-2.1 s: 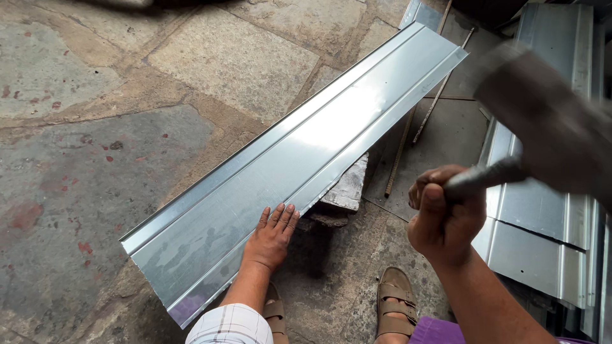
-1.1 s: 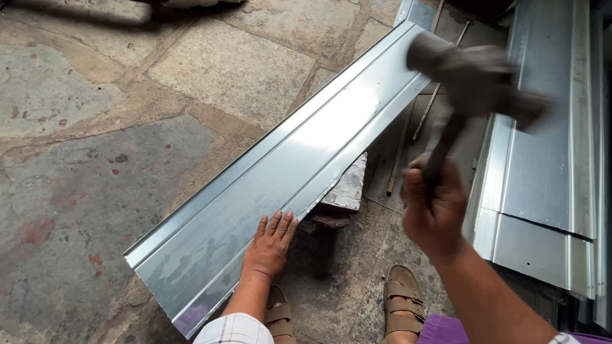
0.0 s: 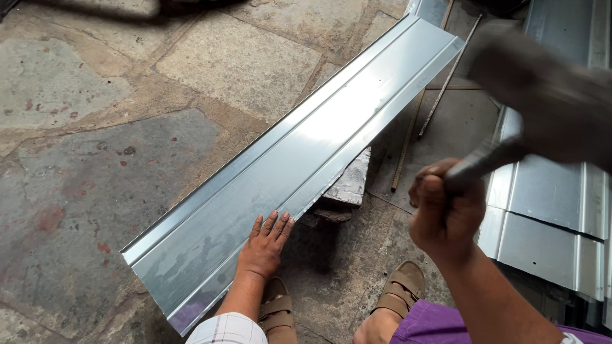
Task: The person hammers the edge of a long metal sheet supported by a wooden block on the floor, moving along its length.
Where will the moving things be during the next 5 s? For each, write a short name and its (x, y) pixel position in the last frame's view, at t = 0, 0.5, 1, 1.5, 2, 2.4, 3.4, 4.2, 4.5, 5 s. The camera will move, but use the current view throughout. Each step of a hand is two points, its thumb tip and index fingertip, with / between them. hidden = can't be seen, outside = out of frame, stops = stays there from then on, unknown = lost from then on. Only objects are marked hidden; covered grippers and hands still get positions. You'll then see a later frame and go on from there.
long ribbed metal sheet: (300, 152) (297, 155) (291, 165) (288, 165) (288, 166) (283, 169) (284, 171) (285, 163) stops
ball-peen hammer: (516, 145) (466, 128) (442, 105) (390, 130) (365, 147) (371, 163) (362, 173) (375, 166) (572, 196) (567, 141)
left hand: (272, 240)/(292, 219) (269, 247)/(288, 224) (270, 247)/(289, 225) (267, 249)/(289, 226) (261, 255)/(286, 229) (260, 254)/(284, 230) (257, 261)/(279, 235) (311, 209)/(320, 184) (313, 207)/(323, 184) (316, 208)/(325, 185)
right hand: (429, 192)/(429, 183) (401, 182)/(405, 181) (418, 174)/(417, 177) (394, 179)/(396, 184) (378, 188)/(380, 187) (382, 197)/(385, 204) (375, 205)/(383, 202) (382, 197)/(387, 204) (472, 173)/(470, 171) (463, 182)/(461, 178)

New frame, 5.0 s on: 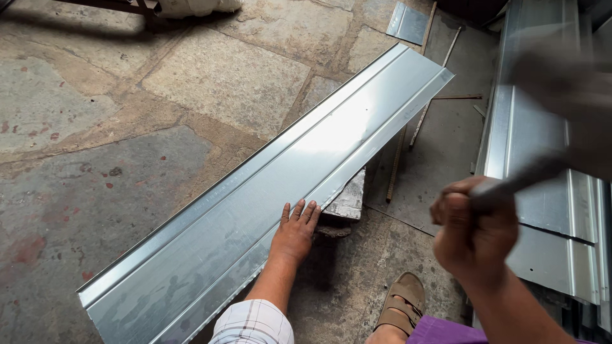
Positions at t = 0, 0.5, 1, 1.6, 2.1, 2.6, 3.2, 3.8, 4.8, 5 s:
long ribbed metal sheet: (274, 186) (273, 191) (271, 197) (266, 198) (265, 198) (268, 197) (264, 199) (266, 197) (265, 199) (270, 196)
ball-peen hammer: (550, 167) (432, 153) (407, 159) (466, 158) (407, 150) (379, 167) (435, 144) (500, 161) (399, 169) (447, 210)
left hand: (309, 231)/(317, 207) (300, 233)/(314, 212) (296, 240)/(311, 217) (291, 241)/(307, 219) (285, 242)/(305, 220) (286, 245)/(301, 222) (285, 244)/(301, 220) (298, 237)/(312, 215) stops
right hand: (455, 209)/(452, 204) (413, 212)/(413, 207) (404, 210)/(405, 208) (413, 210)/(411, 205) (404, 207)/(405, 209) (389, 216)/(388, 217) (427, 208)/(424, 210) (438, 213)/(435, 211) (399, 215)/(401, 222) (403, 228)/(403, 226)

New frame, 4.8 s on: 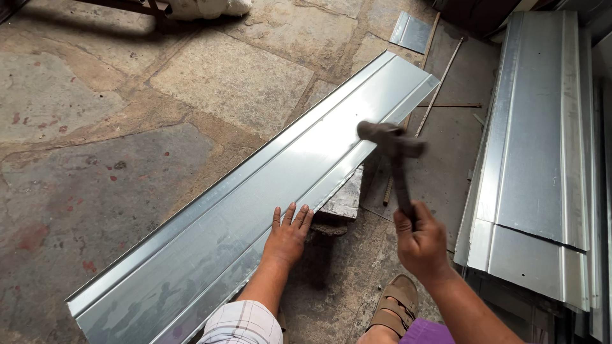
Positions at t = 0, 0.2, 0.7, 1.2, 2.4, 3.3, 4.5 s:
long ribbed metal sheet: (265, 194) (270, 191) (272, 190) (287, 177) (292, 186) (298, 176) (283, 192)
ball-peen hammer: (397, 169) (441, 211) (366, 199) (367, 196) (361, 205) (358, 212) (418, 215)
left hand: (296, 233)/(310, 210) (298, 232)/(312, 209) (299, 234)/(313, 211) (342, 254)/(327, 263) (299, 182)/(295, 199) (271, 166)/(239, 177) (256, 188)/(225, 197)
right hand: (394, 215)/(396, 222) (397, 226)/(397, 225) (376, 227)/(384, 227) (375, 228)/(384, 227) (374, 237)/(381, 237) (373, 238)/(378, 240) (384, 225)/(389, 228)

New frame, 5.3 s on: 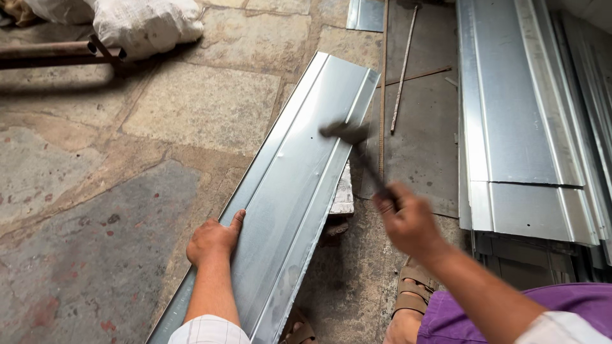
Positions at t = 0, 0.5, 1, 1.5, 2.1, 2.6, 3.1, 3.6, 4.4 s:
long ribbed metal sheet: (277, 203) (277, 203) (273, 209) (272, 211) (274, 215) (276, 212) (276, 211) stops
ball-peen hammer: (363, 161) (365, 177) (357, 197) (346, 206) (349, 197) (353, 199) (353, 204) (357, 204) (354, 194)
left hand: (245, 213)/(216, 230) (241, 214)/(212, 232) (239, 218)/(212, 237) (237, 226)/(209, 243) (237, 231)/(211, 248) (237, 231)/(211, 248) (237, 230)/(212, 250) (249, 205)/(228, 211) (253, 197)/(230, 212)
right hand: (377, 198)/(380, 207) (376, 210)/(378, 215) (371, 227)/(378, 235) (363, 224)/(369, 229) (366, 231)/(374, 236) (366, 224)/(374, 234) (368, 229)/(379, 228) (370, 230)/(379, 229) (370, 211)/(367, 189)

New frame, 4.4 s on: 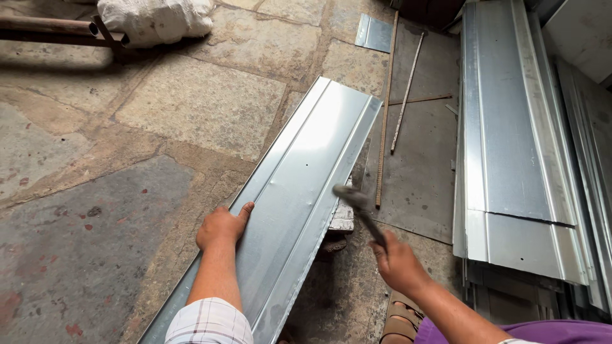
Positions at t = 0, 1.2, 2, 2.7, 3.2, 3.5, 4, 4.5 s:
long ribbed metal sheet: (274, 216) (271, 217) (267, 224) (266, 225) (265, 228) (264, 229) (265, 226) (268, 220)
ball-peen hammer: (364, 216) (354, 204) (500, 214) (362, 212) (405, 227) (369, 176) (370, 180) (349, 190)
left hand: (253, 204)/(225, 215) (248, 210)/(218, 221) (240, 219)/(210, 230) (235, 224)/(205, 234) (233, 229)/(203, 241) (234, 229)/(202, 240) (233, 228)/(202, 239) (232, 228)/(200, 235)
right hand: (380, 237)/(378, 212) (367, 232)/(375, 253) (444, 246)/(416, 237) (370, 234)/(371, 246) (396, 240)/(388, 246) (388, 218)/(386, 236) (389, 220)/(389, 235) (368, 224)/(370, 243)

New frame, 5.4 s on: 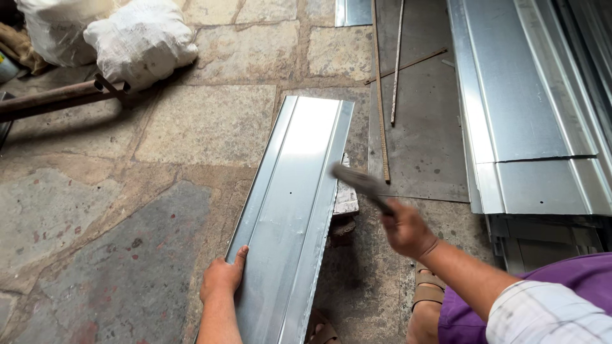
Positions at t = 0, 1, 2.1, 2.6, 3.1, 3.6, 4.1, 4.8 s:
long ribbed metal sheet: (280, 229) (280, 235) (274, 239) (272, 238) (275, 235) (293, 218) (288, 218) (285, 231)
ball-peen hammer: (368, 191) (489, 174) (460, 167) (399, 113) (351, 183) (360, 189) (354, 177) (377, 173)
left hand: (247, 247)/(224, 263) (243, 254)/(218, 268) (238, 259)/(214, 277) (234, 257)/(209, 277) (235, 262)/(211, 275) (259, 198)/(244, 210) (258, 199)/(239, 213) (253, 211)/(235, 228)
right hand: (379, 215)/(375, 211) (415, 194)/(397, 186) (415, 190)/(392, 184) (407, 173)/(396, 176) (366, 201)/(379, 208) (374, 208)/(387, 209) (373, 197)/(384, 217) (380, 196)/(375, 202)

